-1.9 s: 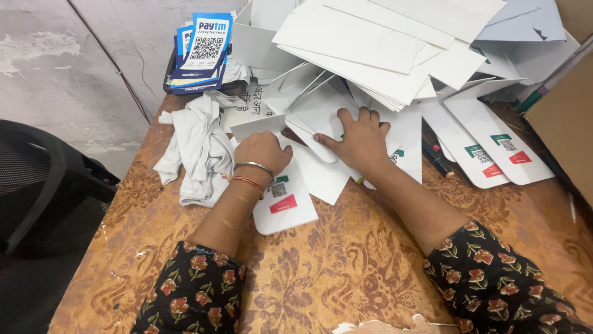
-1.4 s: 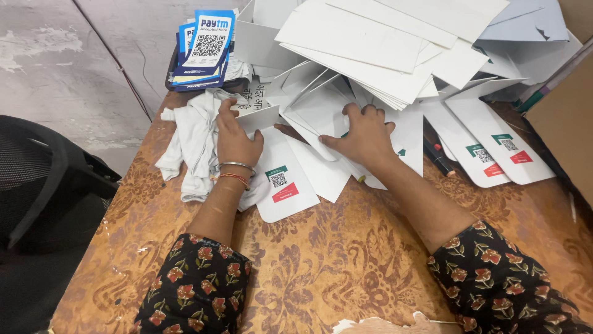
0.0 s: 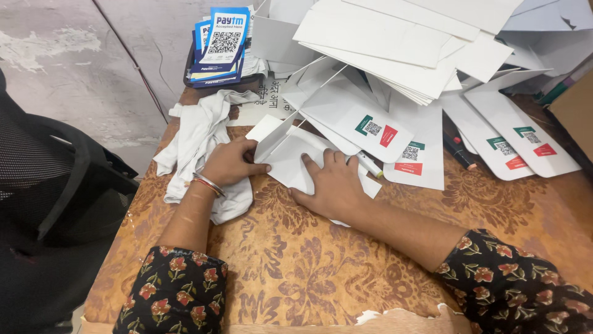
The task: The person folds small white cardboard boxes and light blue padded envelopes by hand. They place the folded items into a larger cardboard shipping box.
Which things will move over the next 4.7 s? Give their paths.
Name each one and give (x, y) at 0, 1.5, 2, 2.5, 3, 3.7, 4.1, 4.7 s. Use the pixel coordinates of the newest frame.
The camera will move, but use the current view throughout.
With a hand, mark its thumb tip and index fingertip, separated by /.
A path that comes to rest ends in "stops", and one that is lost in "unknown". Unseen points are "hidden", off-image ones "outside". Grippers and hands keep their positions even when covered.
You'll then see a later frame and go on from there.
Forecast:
bunch of folded white QR cards: (304, 162) (302, 138) (290, 129) (302, 124) (497, 99) outside outside outside
left hand: (268, 170)/(259, 154) (280, 161)/(268, 139) (267, 147)/(253, 155) (266, 125)/(254, 137) (420, 90)/(388, 105) outside outside outside
right hand: (292, 194)/(307, 156) (316, 173)/(316, 117) (326, 164)/(308, 124) (324, 187)/(334, 118) (525, 171)/(564, 85) outside outside outside

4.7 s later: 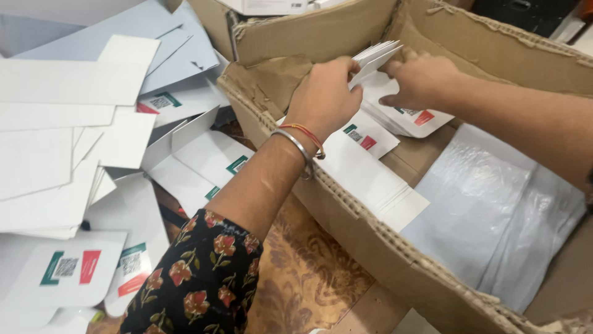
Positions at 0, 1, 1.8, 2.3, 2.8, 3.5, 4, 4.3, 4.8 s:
bunch of folded white QR cards: (42, 269) outside (17, 256) (9, 273) (46, 289) (54, 287) (48, 298) (45, 294) (37, 288)
stack of flat white sheets: (56, 135) (56, 135) (56, 135) (56, 135) (56, 135) outside outside stops
left hand: (357, 88)/(355, 70) outside outside outside outside outside outside outside outside
right hand: (381, 107)/(391, 76) outside/(4, 292) outside/(12, 259) outside/(1, 292) outside outside outside/(0, 290) outside/(9, 301) outside/(0, 299)

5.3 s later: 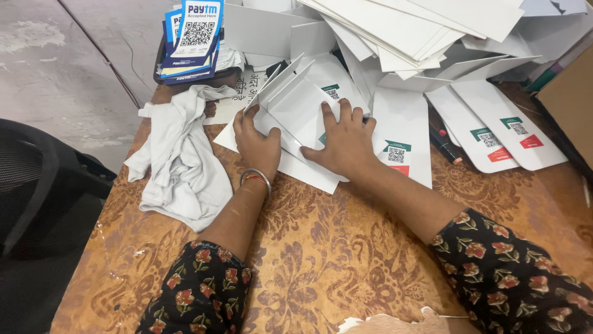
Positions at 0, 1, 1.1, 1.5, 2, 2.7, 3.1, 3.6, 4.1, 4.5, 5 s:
bunch of folded white QR cards: (308, 116) (323, 94) (323, 95) (314, 123) (310, 130) (319, 119) (311, 122) (310, 124) (333, 135) (499, 121) outside
folded white QR card: (315, 83) (266, 88) (266, 88) (277, 85) stops
left hand: (274, 131)/(256, 108) (272, 121)/(257, 100) (273, 117)/(257, 99) (279, 118)/(263, 103) (278, 127)/(273, 116) (299, 127)/(282, 97) (273, 119)/(267, 97) (270, 117)/(266, 99) (293, 112)/(287, 77) (448, 163)/(492, 134) outside
right hand: (304, 155)/(329, 105) (315, 134)/(347, 85) (315, 133)/(343, 86) (319, 158)/(326, 110) (314, 172)/(315, 115) (340, 131)/(315, 99) (338, 129)/(316, 99) (330, 144)/(321, 100) (347, 191)/(362, 108) (488, 190)/(540, 108) outside

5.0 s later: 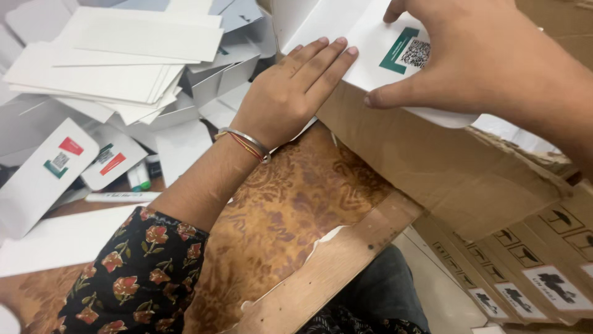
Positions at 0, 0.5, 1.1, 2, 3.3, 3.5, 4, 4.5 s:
bunch of folded white QR cards: (375, 51) (458, 22) (406, 38) (394, 42) hidden hidden hidden hidden
folded white QR card: (39, 178) (39, 178) (39, 178) (39, 178) (49, 177) (48, 189) (50, 223) outside
white cloth: outside outside outside outside outside outside outside (35, 163)
left hand: (324, 82)/(350, 50) (419, 38)/(428, 31) (361, 64)/(363, 67) outside outside outside outside outside
right hand: (379, 103)/(400, 21) (465, 49)/(483, 20) (400, 78)/(408, 57) (385, 42)/(377, 1) (70, 212)/(47, 190) (64, 206)/(41, 194) (60, 258)/(56, 246) outside

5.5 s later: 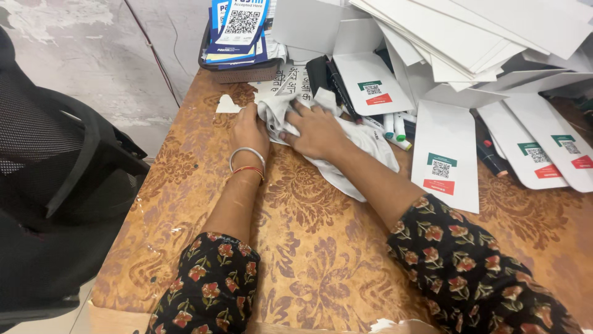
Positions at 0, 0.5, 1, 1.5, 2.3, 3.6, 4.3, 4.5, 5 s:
folded white QR card: (273, 100) (294, 134) (288, 131) (282, 133) (282, 133) (282, 133) (299, 134) (300, 134) (297, 118)
folded white QR card: (445, 150) (445, 150) (445, 150) (438, 153) (447, 141) (306, 141) (277, 143) (275, 143) (278, 148)
stack of flat white sheets: (468, 28) (468, 28) (468, 28) (468, 28) (468, 28) (468, 28) (435, 102) (461, 79) (445, 117)
white cloth: (334, 144) (404, 230) (579, 239) (517, 181) (530, 205) (538, 198) stops
left hand: (259, 118)/(258, 112) (249, 119)/(252, 110) (351, 155)/(361, 145) (424, 173)/(417, 151) (466, 206)/(420, 140) (308, 166)/(295, 157) (256, 107)/(208, 100) (248, 107)/(193, 98) (247, 112)/(229, 86)
right hand: (283, 137)/(287, 114) (363, 252)/(351, 227) (518, 212)/(520, 189) (452, 163)/(447, 147) (466, 167)/(483, 155) (310, 168)/(324, 148) (349, 170)/(339, 126) (390, 138)/(394, 93) (287, 178)/(297, 135)

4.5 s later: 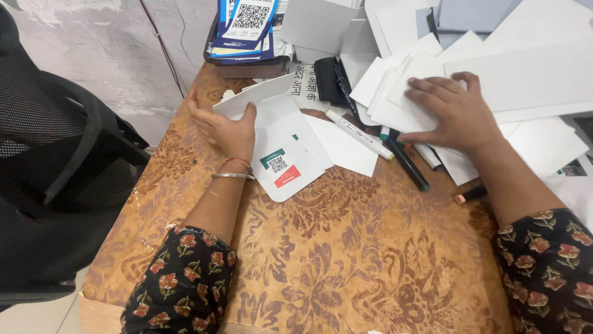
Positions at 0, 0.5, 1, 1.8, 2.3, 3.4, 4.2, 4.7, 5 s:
folded white QR card: (304, 135) (301, 118) (288, 103) (286, 140) (277, 126) (287, 100) (336, 98) outside outside
folded white QR card: (276, 144) (279, 149) (281, 155) (280, 147) (273, 133) (284, 103) (350, 99) outside outside
stack of flat white sheets: (477, 83) (459, 125) stops
left hand: (250, 105)/(193, 93) (249, 110)/(231, 82) (267, 110)/(250, 88) (255, 110)/(237, 109) (241, 94)/(231, 103) (249, 112)/(241, 113) (297, 77)/(295, 59) outside unknown
right hand: (397, 144)/(404, 96) (286, 182)/(299, 137) (299, 215)/(289, 155) (304, 188)/(297, 148) (306, 171)/(311, 111) (315, 139)/(322, 111) (375, 170)/(411, 93) outside outside

